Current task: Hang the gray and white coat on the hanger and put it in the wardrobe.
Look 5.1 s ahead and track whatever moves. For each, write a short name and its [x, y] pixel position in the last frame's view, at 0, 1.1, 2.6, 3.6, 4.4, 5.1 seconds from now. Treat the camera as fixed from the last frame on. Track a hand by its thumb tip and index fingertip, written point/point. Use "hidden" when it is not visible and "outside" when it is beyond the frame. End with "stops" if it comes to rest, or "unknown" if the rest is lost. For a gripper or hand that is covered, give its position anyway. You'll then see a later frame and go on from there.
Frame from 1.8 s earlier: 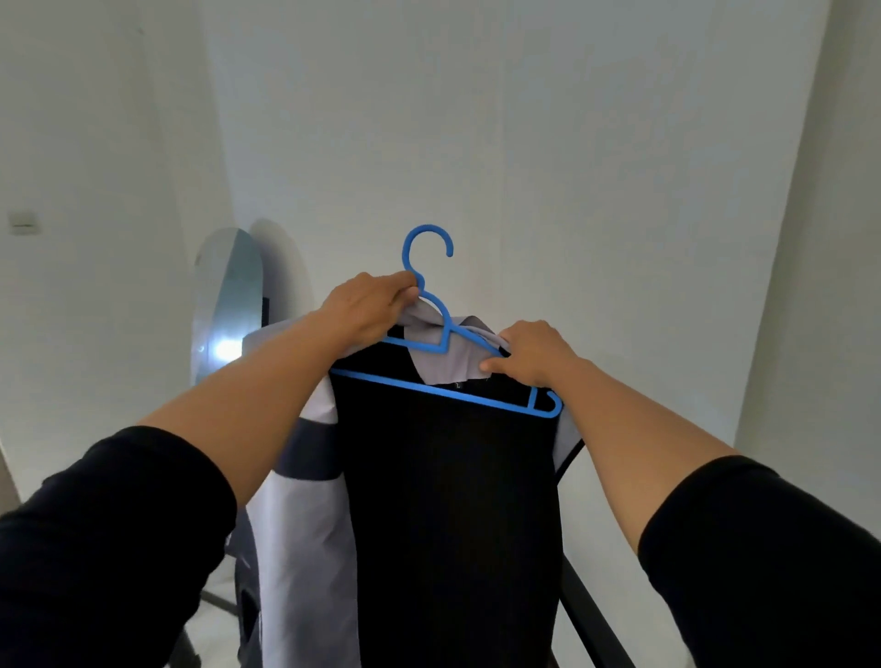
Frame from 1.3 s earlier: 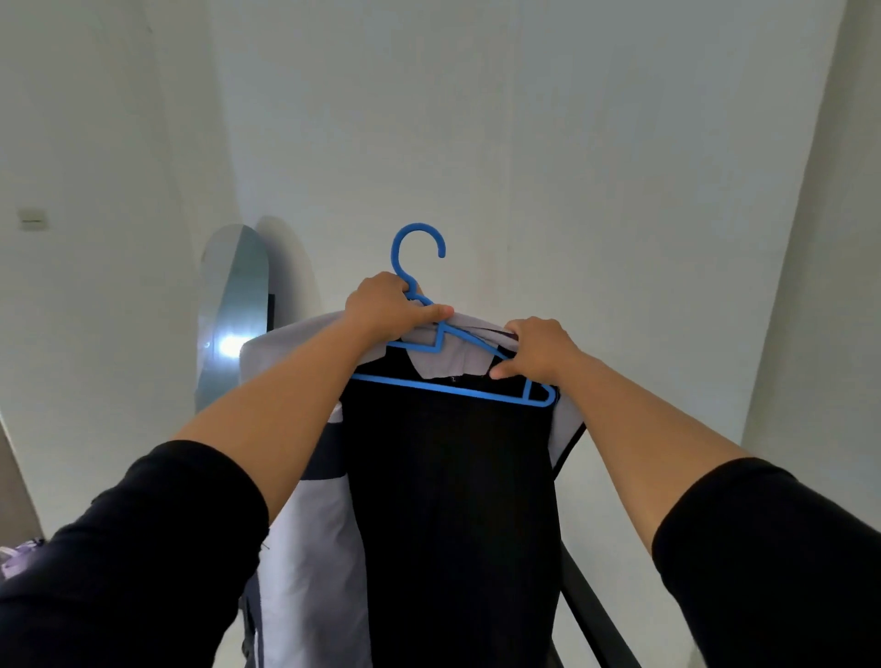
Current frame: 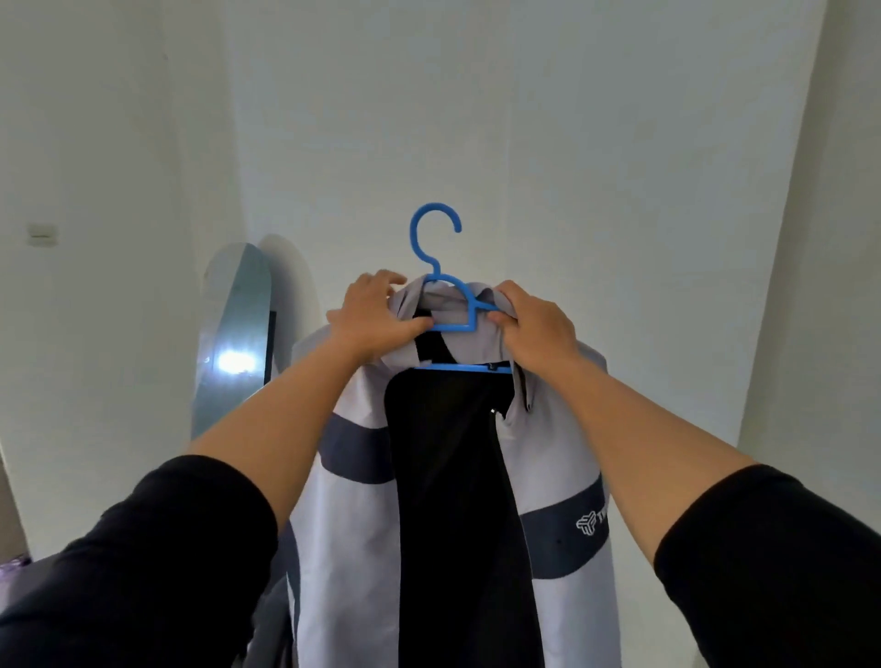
gray and white coat: [452, 489] [465, 493] [506, 475] [474, 470] [854, 543] outside
blue plastic hanger: [443, 314] [477, 334] [521, 313] [483, 316] outside hidden
left hand: [435, 318]/[403, 287] [408, 326]/[398, 342] [391, 355]/[405, 358] [447, 301]/[427, 315] [838, 220]/[794, 251] outside
right hand: [493, 304]/[493, 300] [502, 326]/[504, 329] [555, 290]/[532, 278] [508, 282]/[512, 257] outside outside

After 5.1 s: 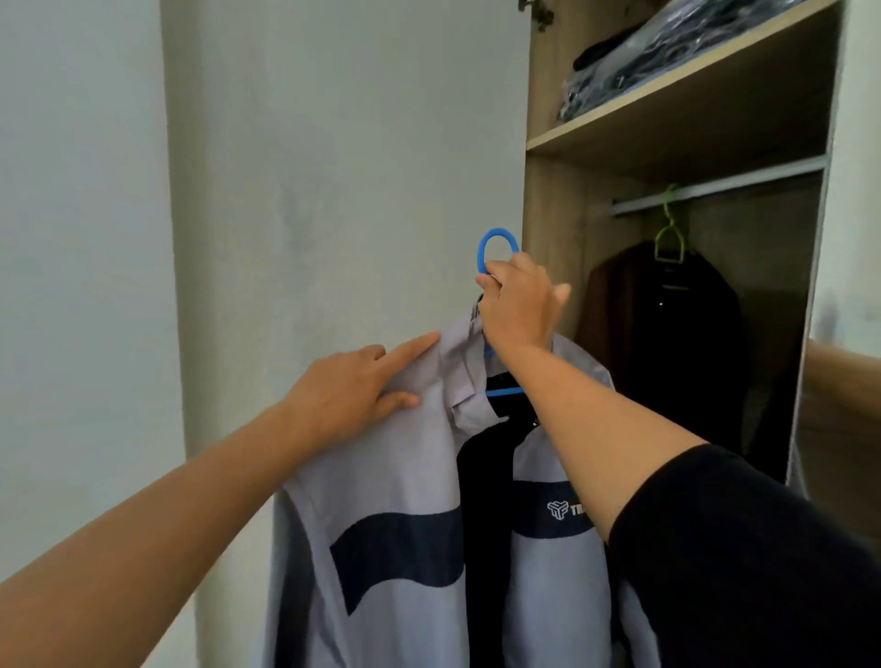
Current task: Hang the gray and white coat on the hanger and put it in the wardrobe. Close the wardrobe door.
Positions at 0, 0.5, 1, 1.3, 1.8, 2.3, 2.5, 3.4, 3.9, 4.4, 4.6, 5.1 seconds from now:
gray and white coat: [454, 510] [515, 442] [580, 399] [617, 372] [657, 350] [657, 371] [656, 377] [595, 464] stops
blue plastic hanger: [496, 324] [541, 274] [627, 231] [671, 200] [692, 201] [697, 226] [690, 235] [650, 239] stops
white wardrobe door: [385, 296] [385, 296] [385, 296] [385, 296] [385, 296] [385, 296] [385, 296] [385, 296] [385, 296] [348, 412] [349, 410] [379, 461]
left hand: [425, 382]/[435, 325] [490, 303]/[511, 283] [566, 283]/[573, 233] [613, 276]/[624, 224] [656, 258]/[655, 208] [656, 287]/[661, 238] [641, 301]/[641, 249] [428, 341]/[419, 297] [232, 379]/[229, 320] [273, 376]/[269, 332] [270, 369]/[272, 345] [356, 403]/[355, 354]
right hand: [492, 270]/[485, 281] [519, 308]/[527, 273] [622, 254]/[616, 235] [665, 209]/[665, 205] [690, 220]/[693, 211] [696, 244]/[698, 236] [692, 252]/[697, 240] [533, 337]/[536, 309] [317, 469]/[313, 434] [281, 499]/[282, 467] [283, 505]/[280, 468] [351, 580]/[357, 527]

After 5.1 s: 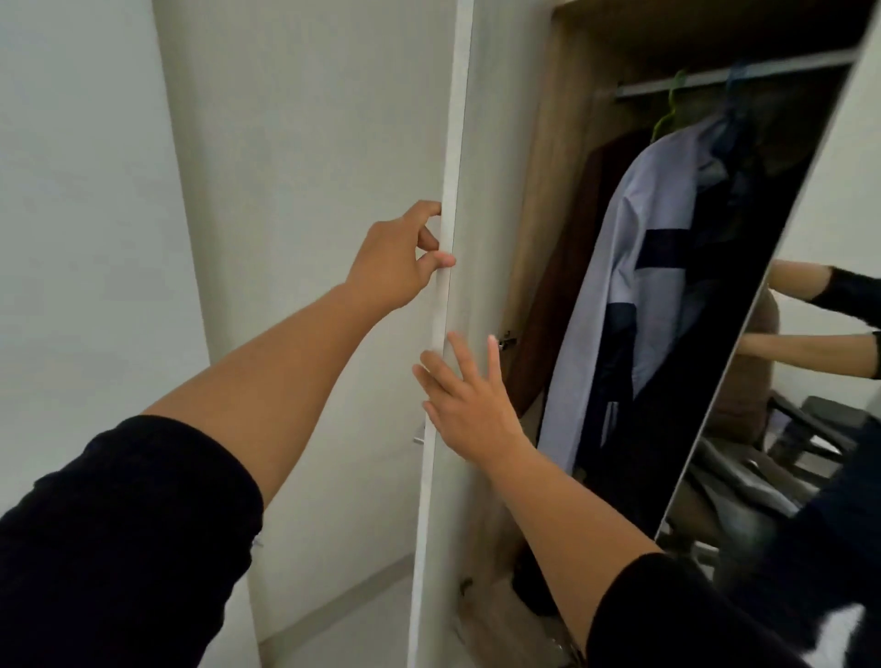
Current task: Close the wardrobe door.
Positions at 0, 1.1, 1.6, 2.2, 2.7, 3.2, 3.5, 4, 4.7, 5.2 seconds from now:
white wardrobe door: [479, 303] [594, 301] [471, 625] stops
left hand: [451, 254]/[443, 210] [718, 287]/[754, 242] outside unknown
right hand: [430, 405]/[429, 367] [691, 404]/[703, 355] outside outside outside unknown

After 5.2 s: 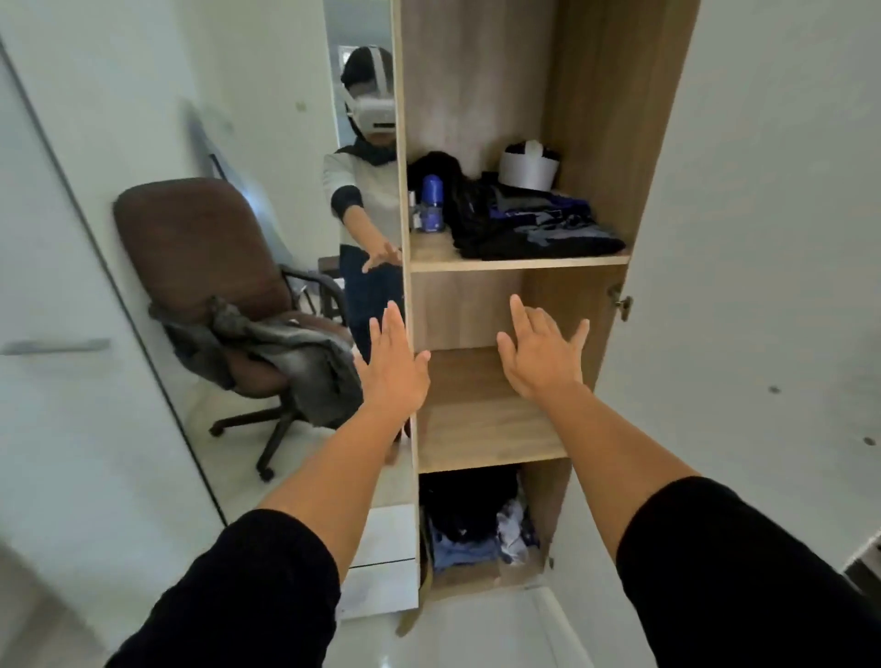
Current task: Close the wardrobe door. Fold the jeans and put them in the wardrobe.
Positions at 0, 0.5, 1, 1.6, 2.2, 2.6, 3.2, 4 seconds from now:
left hand: [421, 348]/[387, 301] [185, 453]/[121, 422] outside unknown
right hand: [504, 331]/[517, 293] [265, 374]/[263, 336] outside unknown

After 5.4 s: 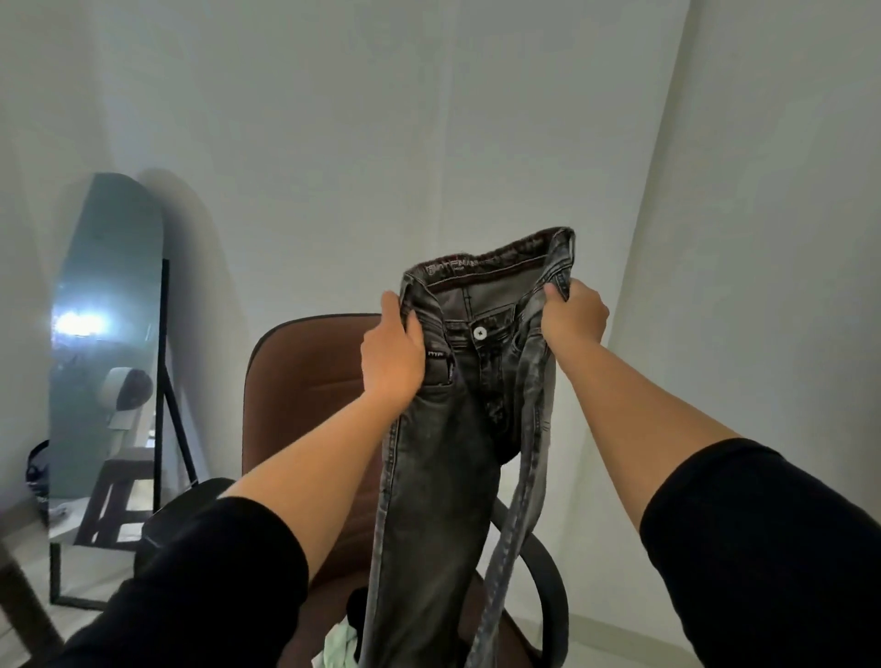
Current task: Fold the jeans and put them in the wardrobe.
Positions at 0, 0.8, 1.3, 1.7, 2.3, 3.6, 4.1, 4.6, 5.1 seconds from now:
dark gray jeans: [454, 455] [474, 473] [466, 471] [504, 474] [480, 364] [462, 429] [463, 427] [438, 441] [472, 443]
left hand: [408, 307]/[393, 299] [491, 283]/[464, 298] [447, 307]/[463, 302] [494, 352]/[461, 297] [432, 281]/[437, 255] [449, 304]/[481, 286] [450, 313]/[442, 298] [413, 342]/[410, 332] [360, 347]/[393, 413]
right hand: [553, 281]/[553, 289] [477, 367]/[475, 310] [485, 347]/[498, 274] [487, 308]/[503, 275] [554, 210]/[566, 228] [496, 338]/[505, 328] [570, 290]/[569, 314] [527, 353]/[547, 345] [503, 323]/[513, 295]

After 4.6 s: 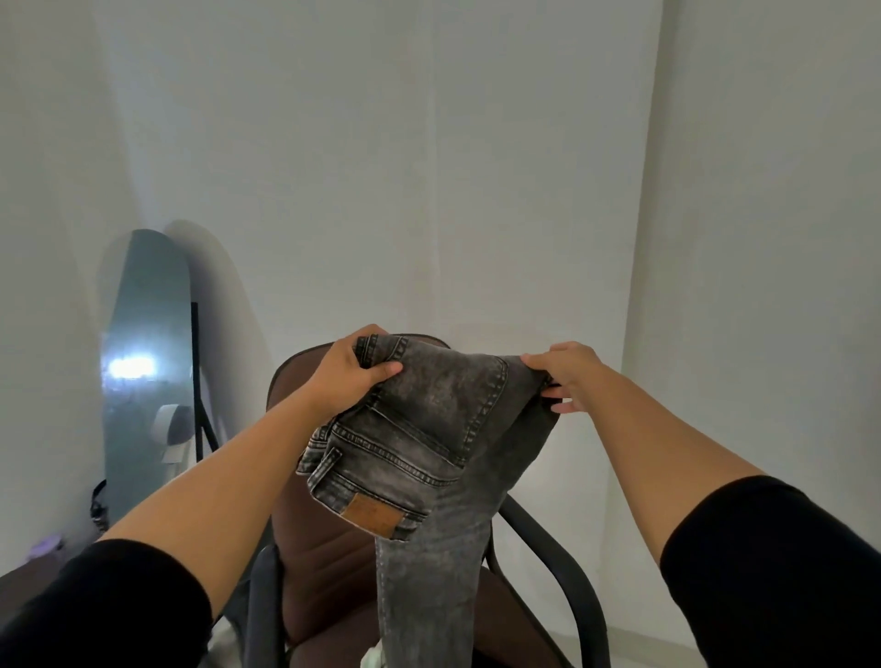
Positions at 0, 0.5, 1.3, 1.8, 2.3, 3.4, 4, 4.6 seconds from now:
dark gray jeans: [434, 461] [469, 461] [460, 471] [440, 490] [473, 484] [518, 502] [494, 490] [459, 563]
left hand: [400, 365]/[395, 356] [353, 374]/[393, 436] [406, 376]/[404, 346] [380, 378]/[389, 339] [419, 350]/[423, 329] [441, 425]/[442, 393] [434, 403]/[448, 367] [412, 433]/[411, 402]
right hand: [519, 364]/[544, 353] [493, 337]/[498, 308] [523, 378]/[537, 358] [508, 380]/[516, 323] [519, 354]/[525, 344] [526, 399]/[514, 360] [537, 422]/[519, 376] [500, 429]/[494, 397]

